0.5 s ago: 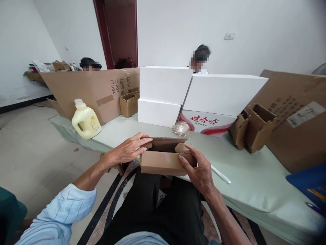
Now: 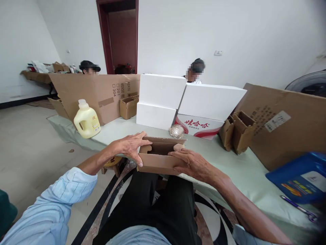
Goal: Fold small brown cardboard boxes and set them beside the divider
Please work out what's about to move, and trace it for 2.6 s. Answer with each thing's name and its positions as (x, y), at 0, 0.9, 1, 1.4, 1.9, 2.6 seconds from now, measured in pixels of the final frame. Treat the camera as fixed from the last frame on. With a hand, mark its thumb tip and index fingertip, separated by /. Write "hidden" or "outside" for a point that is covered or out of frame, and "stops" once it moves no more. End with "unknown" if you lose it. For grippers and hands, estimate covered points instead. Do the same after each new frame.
small brown cardboard box: (160, 156) (164, 156) (164, 156) (167, 159) stops
left hand: (141, 167)/(152, 145) (141, 163)/(140, 143) (141, 162)/(137, 141) (143, 172)/(142, 141) (147, 179)/(143, 143) (149, 171)/(146, 139)
right hand: (175, 166)/(168, 156) (182, 160)/(187, 148) (182, 159)/(188, 147) (185, 156)/(192, 148) (185, 157)/(194, 149) (182, 170)/(186, 147)

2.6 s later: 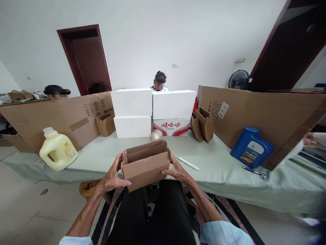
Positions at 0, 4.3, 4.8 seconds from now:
small brown cardboard box: (146, 166) hidden (203, 124)
small brown cardboard box: (106, 125) (99, 134) (123, 146)
left hand: (131, 182)/(125, 150) (92, 138)/(89, 141) (100, 145)/(98, 149)

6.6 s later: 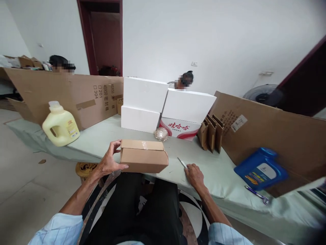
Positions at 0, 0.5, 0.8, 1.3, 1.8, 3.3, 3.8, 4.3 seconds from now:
white craft knife: (184, 165) (169, 157) (162, 158) (161, 156) (177, 152) (185, 166) stops
left hand: (128, 165)/(121, 145) (129, 172)/(123, 150) (130, 173)/(124, 150) (130, 173)/(124, 150) (128, 172)/(123, 149) (131, 162)/(133, 155) (141, 153)/(143, 155) (142, 152)/(142, 156)
right hand: (186, 168)/(185, 170) (172, 159)/(169, 159) (165, 159)/(164, 159) (164, 156)/(167, 159) (180, 154)/(179, 153) (150, 157)/(148, 158) (151, 154)/(148, 152) (152, 154)/(150, 148)

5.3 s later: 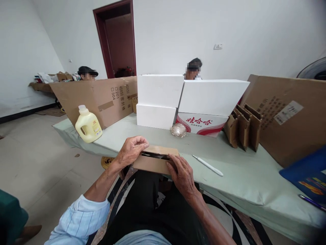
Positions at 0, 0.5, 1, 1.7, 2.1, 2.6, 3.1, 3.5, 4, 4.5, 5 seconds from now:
small brown cardboard box: (155, 160) (154, 163) (154, 164) (154, 165) (154, 164) (153, 166) (153, 168) (153, 168) (156, 165) (164, 160) (161, 158)
scrap of clear tape: (146, 145) (154, 151) (156, 155) hidden hidden (156, 158) (151, 151) (152, 142) (174, 126) (181, 130) (181, 130)
left hand: (148, 144)/(146, 147) (157, 151)/(155, 154) (155, 153)/(155, 156) (158, 159)/(155, 161) (156, 159)/(155, 164) (156, 159)/(153, 163) (157, 147)/(153, 150) (159, 138)/(153, 141) (173, 123)/(173, 126) (179, 130)/(178, 133) (177, 135)/(181, 132)
right hand: (169, 162)/(167, 154) (167, 168)/(165, 158) (166, 169)/(165, 158) (165, 169)/(165, 159) (165, 169)/(165, 159) (164, 171)/(164, 162) (165, 174)/(165, 164) (166, 174)/(165, 164) (168, 172)/(167, 163) (169, 171)/(171, 162) (170, 167)/(169, 159)

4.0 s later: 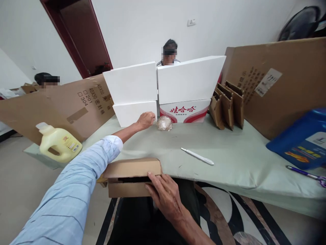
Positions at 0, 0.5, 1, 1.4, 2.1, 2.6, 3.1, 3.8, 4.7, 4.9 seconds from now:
small brown cardboard box: (133, 178) (144, 168) (140, 168) (135, 167) (130, 164) (133, 163) (137, 160) (141, 155) (139, 156) (138, 156)
scrap of clear tape: (155, 121) (166, 123) (165, 123) hidden hidden hidden hidden hidden hidden hidden
left hand: (153, 119)/(154, 122) (163, 124)/(164, 126) (162, 129)/(166, 125) (137, 122)/(141, 122) (116, 171)/(123, 149) (109, 186)/(123, 157) (115, 170)/(107, 146) (127, 147)/(108, 139) (122, 151)/(117, 145) (122, 150)/(117, 146)
right hand: (149, 182)/(146, 172) (151, 179)/(151, 169) (151, 176)/(149, 167) (150, 168)/(147, 156) (146, 173)/(140, 167) (147, 178)/(147, 168) (157, 157)/(160, 143) (158, 154)/(161, 151) (159, 173)/(166, 175) (160, 175)/(169, 179)

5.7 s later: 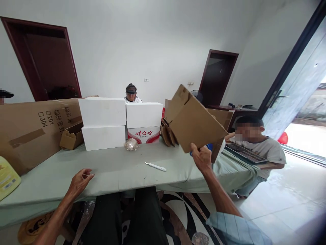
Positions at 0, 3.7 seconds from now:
small brown cardboard box: (72, 137) (75, 148)
left hand: (95, 173)/(92, 172) (54, 158)/(50, 166)

